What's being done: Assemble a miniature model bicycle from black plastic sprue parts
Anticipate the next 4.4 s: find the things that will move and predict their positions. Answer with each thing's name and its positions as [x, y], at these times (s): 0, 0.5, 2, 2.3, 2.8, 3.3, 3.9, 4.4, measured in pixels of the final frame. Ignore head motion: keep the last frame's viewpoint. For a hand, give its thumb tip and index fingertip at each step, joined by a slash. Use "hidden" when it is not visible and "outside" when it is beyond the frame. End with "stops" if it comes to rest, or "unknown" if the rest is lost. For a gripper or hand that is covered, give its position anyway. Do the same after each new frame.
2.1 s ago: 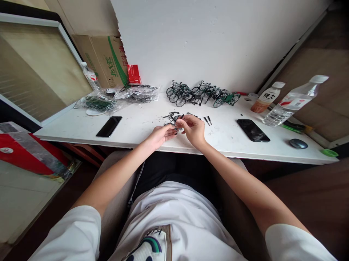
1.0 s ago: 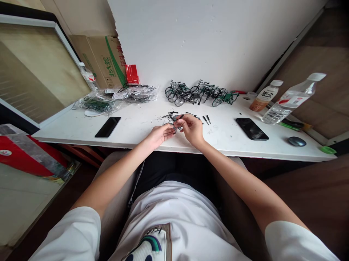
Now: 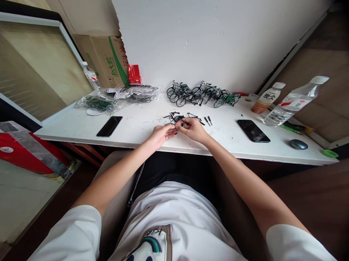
small black screwdriver: [184, 124] [184, 124] [191, 118] [191, 118] [191, 118] [195, 117] stops
left hand: [175, 125]/[174, 127] [178, 123]/[177, 124] [179, 121]/[178, 116] [179, 122]/[178, 117] [179, 122]/[178, 117] [180, 124]/[180, 119] [182, 126]/[182, 120] [183, 128]/[183, 121]
right hand: [176, 127]/[177, 127] [177, 125]/[178, 125] [180, 119]/[179, 119] [179, 119]/[179, 119] [180, 120]/[179, 119] [180, 122]/[181, 121] [181, 125]/[182, 123] [184, 127]/[186, 124]

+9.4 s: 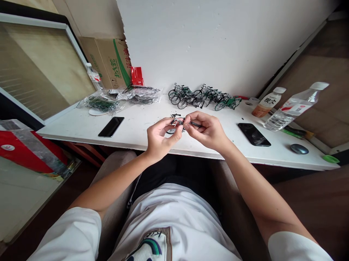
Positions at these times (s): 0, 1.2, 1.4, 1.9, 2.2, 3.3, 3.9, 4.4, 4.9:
small black screwdriver: [195, 124] [195, 125] [195, 125] [195, 125] [193, 117] [189, 123] [190, 123] [189, 125] [188, 126]
left hand: [185, 128]/[183, 121] [183, 128]/[183, 122] [183, 128]/[183, 121] [185, 128]/[183, 122] [180, 125]/[180, 124] [176, 130]/[178, 128] [178, 129]/[177, 129] stops
right hand: [184, 128]/[185, 126] [183, 128]/[185, 126] [183, 128]/[185, 126] [185, 128]/[187, 126] [186, 119]/[187, 120] [182, 123]/[182, 128] [179, 127]/[180, 128] stops

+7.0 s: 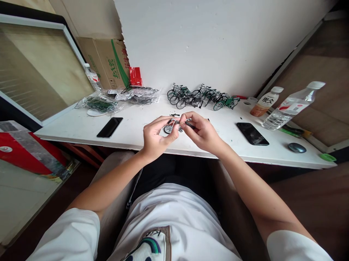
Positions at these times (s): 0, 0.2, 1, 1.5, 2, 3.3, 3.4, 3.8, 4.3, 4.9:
small black screwdriver: [190, 125] [190, 124] [193, 123] [194, 122] [190, 121] [182, 122] [182, 122] [181, 121] hidden hidden
left hand: [181, 127]/[182, 120] [180, 126]/[181, 121] [180, 127]/[181, 123] [179, 128]/[180, 122] [179, 124]/[179, 121] [179, 129]/[177, 131] [178, 129]/[176, 132] [178, 129]/[177, 131] [179, 129]/[177, 129] [177, 129]/[175, 127]
right hand: [181, 126]/[181, 124] [181, 125]/[181, 123] [181, 124]/[180, 122] [181, 124]/[180, 124] [182, 121]/[181, 121] [183, 122]/[181, 124] [182, 122]/[180, 125] [179, 125]/[176, 119] [181, 131]/[179, 134] [179, 128]/[179, 132]

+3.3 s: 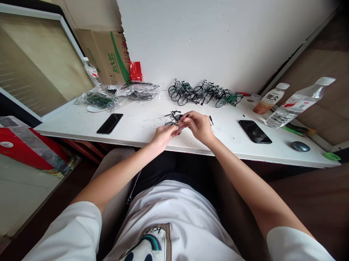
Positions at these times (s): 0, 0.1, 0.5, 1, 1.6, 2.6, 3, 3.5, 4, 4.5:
left hand: [180, 126]/[178, 128] [180, 126]/[178, 129] [179, 126]/[178, 128] [180, 126]/[178, 126] [178, 126]/[176, 123] [175, 125]/[173, 123] stops
right hand: [184, 119]/[182, 121] [184, 119]/[181, 122] [181, 121]/[177, 116] [182, 128]/[180, 131] [181, 125]/[180, 129] [179, 126]/[180, 126] [178, 124]/[179, 133] [179, 125]/[180, 123] [178, 124]/[182, 128] [178, 127]/[180, 126]

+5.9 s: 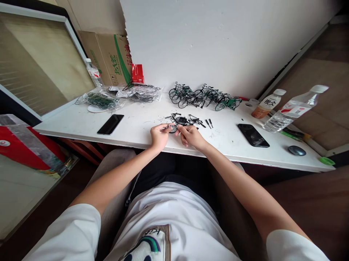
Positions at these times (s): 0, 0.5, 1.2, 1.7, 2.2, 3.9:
right hand: [178, 124]/[177, 136] [178, 128]/[180, 132] [186, 120]/[186, 127] [190, 125]/[191, 127] [180, 123]/[183, 126] [187, 115]/[186, 118]

